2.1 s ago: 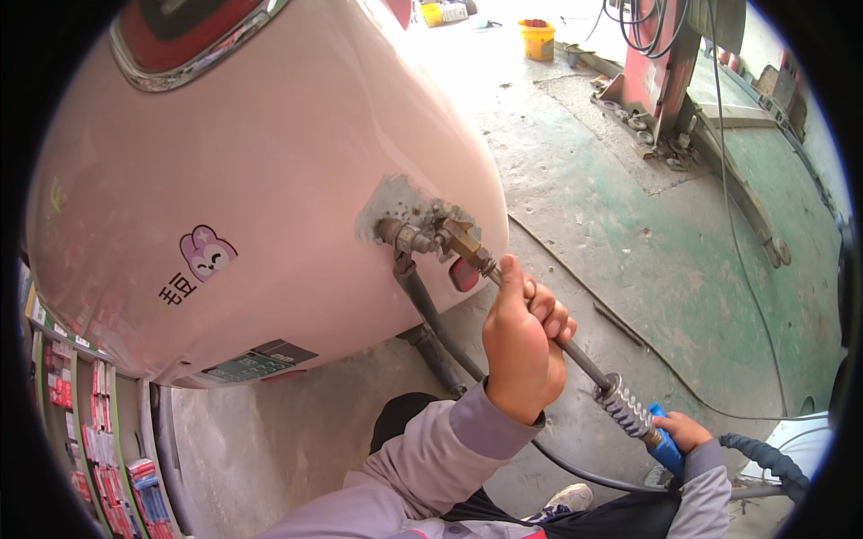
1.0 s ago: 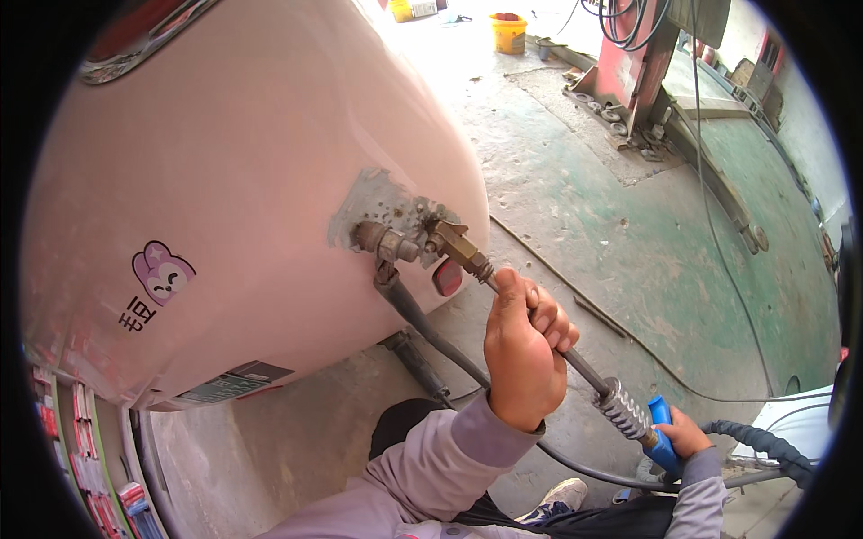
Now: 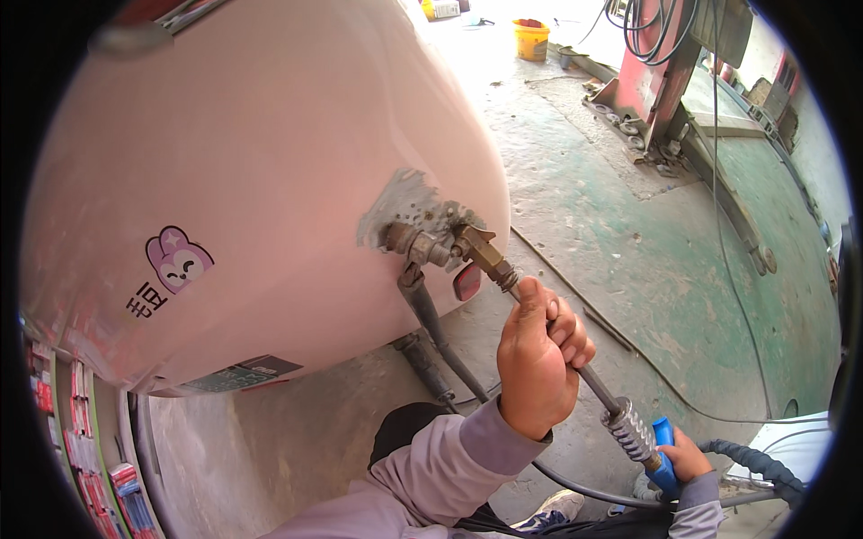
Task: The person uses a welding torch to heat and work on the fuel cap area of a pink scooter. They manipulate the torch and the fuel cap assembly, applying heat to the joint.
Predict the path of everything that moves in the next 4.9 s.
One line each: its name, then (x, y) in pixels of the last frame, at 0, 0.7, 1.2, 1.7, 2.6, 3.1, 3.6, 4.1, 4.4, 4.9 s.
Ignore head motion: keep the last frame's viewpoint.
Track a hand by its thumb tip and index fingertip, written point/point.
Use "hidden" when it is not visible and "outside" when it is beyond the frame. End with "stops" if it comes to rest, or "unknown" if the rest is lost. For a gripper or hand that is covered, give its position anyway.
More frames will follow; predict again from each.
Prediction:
slide hammer welding tool with blue handle: (584, 369) (579, 364) (575, 350) (580, 354) (579, 355) (586, 359) (594, 385) (594, 353) (591, 349) (588, 339)
left hand: (518, 278)/(550, 313) (528, 291)/(565, 314) (604, 343)/(617, 381) (625, 379)/(630, 411) (625, 358)/(636, 391) (524, 268)/(541, 322) (528, 300)/(547, 358) (535, 289)/(554, 319) (538, 285)/(552, 319) (518, 305)/(560, 321)
right hand: (657, 450)/(668, 437) (658, 451)/(672, 436) (657, 449)/(671, 438) (655, 448)/(666, 442) (659, 441)/(669, 438) (702, 419)/(726, 409) (703, 416)/(719, 405) (686, 429)/(703, 410) (678, 431)/(698, 408) (674, 433)/(690, 411)

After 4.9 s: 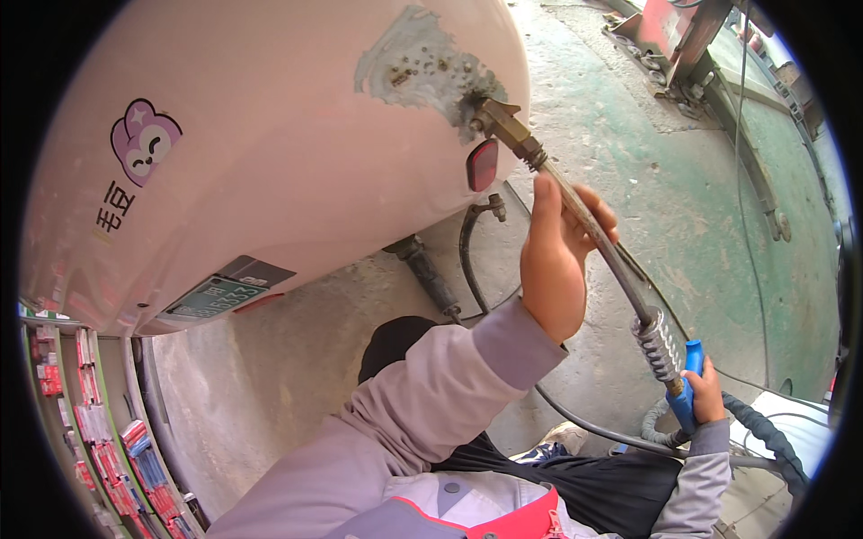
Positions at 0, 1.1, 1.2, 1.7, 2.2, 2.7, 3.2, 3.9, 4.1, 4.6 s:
slide hammer welding tool with blue handle: (610, 252) (592, 261) (590, 261) (582, 278) (581, 255) (583, 252) (593, 254) stops
metal ground clamp with black cable: (472, 214) (472, 214) (472, 214) (517, 219) (535, 269) (497, 220) (398, 153) (403, 162) stops
left hand: (543, 193)/(589, 217) (512, 228)/(482, 218) (510, 233)/(483, 223) (502, 257)/(494, 244) (517, 306)/(496, 313) (454, 222)/(455, 271) (402, 153)/(435, 244) (403, 155)/(440, 237) (421, 170)/(447, 221) (613, 301)/(618, 301)

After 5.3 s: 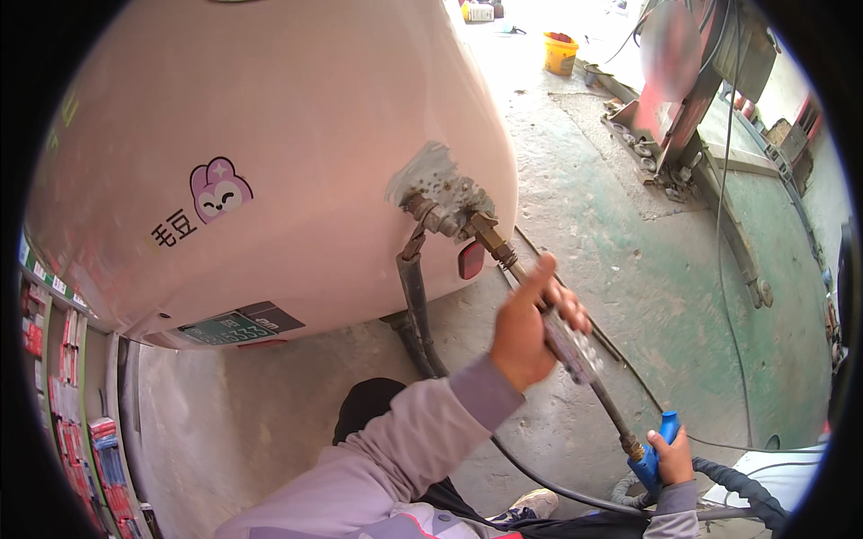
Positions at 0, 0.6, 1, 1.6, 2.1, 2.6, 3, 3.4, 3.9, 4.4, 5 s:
slide hammer welding tool with blue handle: (569, 342) (564, 341) (570, 343) (568, 344) (574, 350) (574, 347) (574, 350) (587, 349) (600, 340) (603, 346) (597, 343)
left hand: (567, 278)/(577, 321) (590, 318)/(597, 352) (544, 279)/(557, 312) (519, 257)/(539, 305) (531, 264)/(543, 311) (532, 270)/(550, 304) unknown
right hand: (653, 434)/(675, 423) (650, 435)/(674, 423) (664, 428)/(694, 421) (676, 428)/(704, 422) (665, 436)/(699, 422) (664, 439)/(699, 422) (669, 442)/(705, 422) (705, 439)/(741, 415) (722, 429)/(756, 405) (720, 422)/(755, 410) (710, 417)/(748, 408)

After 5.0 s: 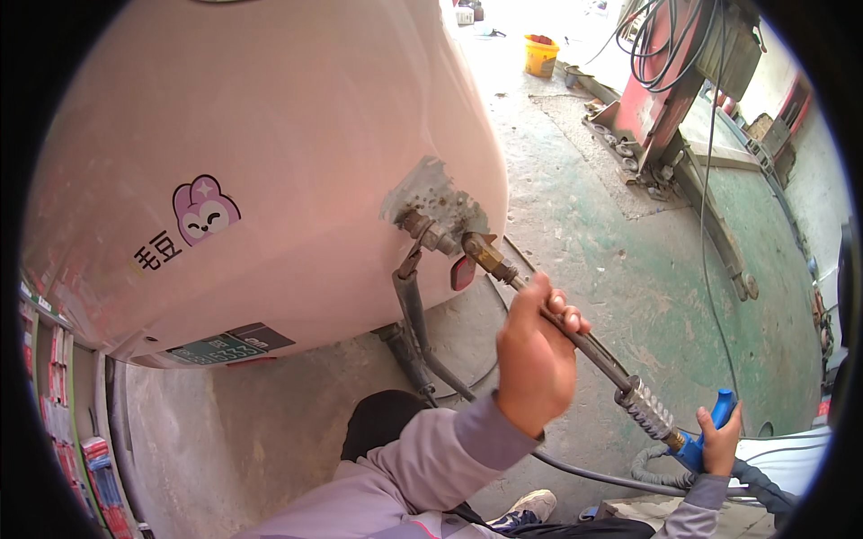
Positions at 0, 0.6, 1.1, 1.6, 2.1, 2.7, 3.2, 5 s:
left hand: (550, 288)/(564, 312) (534, 278)/(537, 332) (526, 263)/(542, 311) (523, 261)/(541, 307) (627, 352)/(648, 379) (639, 367)/(645, 396) (503, 255)/(517, 309) (591, 313)/(601, 330)

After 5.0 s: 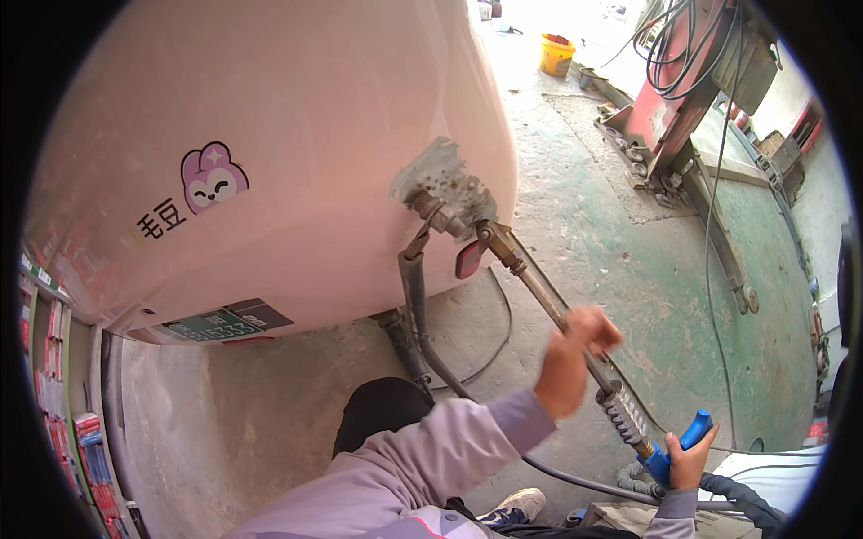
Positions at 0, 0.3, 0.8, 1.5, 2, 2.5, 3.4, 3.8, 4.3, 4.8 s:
slide hammer welding tool with blue handle: (580, 346) (578, 346) (573, 350) (573, 349) (558, 358) (578, 360) (563, 352) stops
left hand: (593, 310)/(602, 327) (593, 326)/(607, 357) (620, 373)/(626, 386) (534, 263)/(535, 312) (527, 267)/(538, 312) (546, 278)/(558, 305) unknown
right hand: (672, 438)/(716, 421) (671, 438)/(715, 422) (666, 437)/(710, 420) (675, 431)/(722, 421) (629, 456)/(676, 429) (640, 450)/(681, 427) (637, 449)/(681, 424) stops

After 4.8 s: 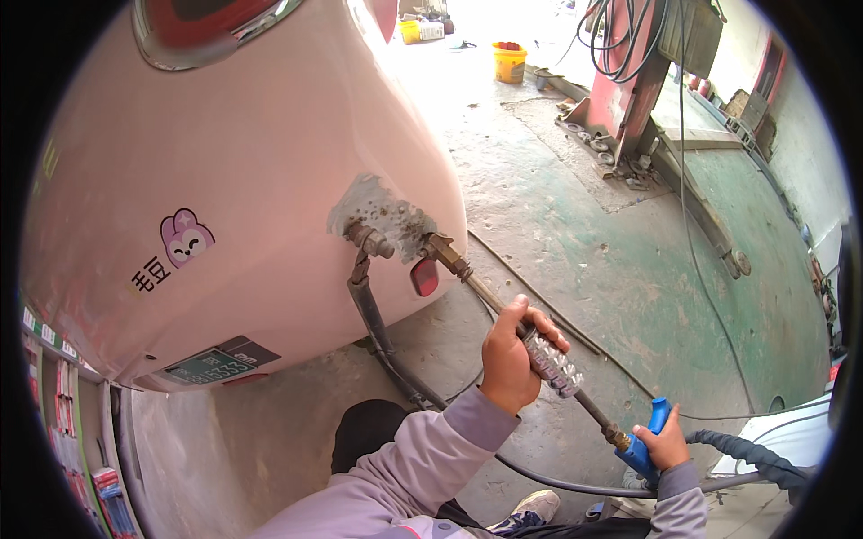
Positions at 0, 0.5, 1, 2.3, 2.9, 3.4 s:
left hand: (526, 306)/(548, 337) (502, 293)/(518, 306) (469, 262)/(488, 310) (472, 282)/(492, 311) (479, 299)/(504, 319) (552, 347)/(566, 374)
right hand: (638, 430)/(683, 403) (642, 426)/(686, 403) (668, 407)/(714, 394) (634, 439)/(664, 408) (632, 442)/(646, 415) (630, 439)/(662, 411)

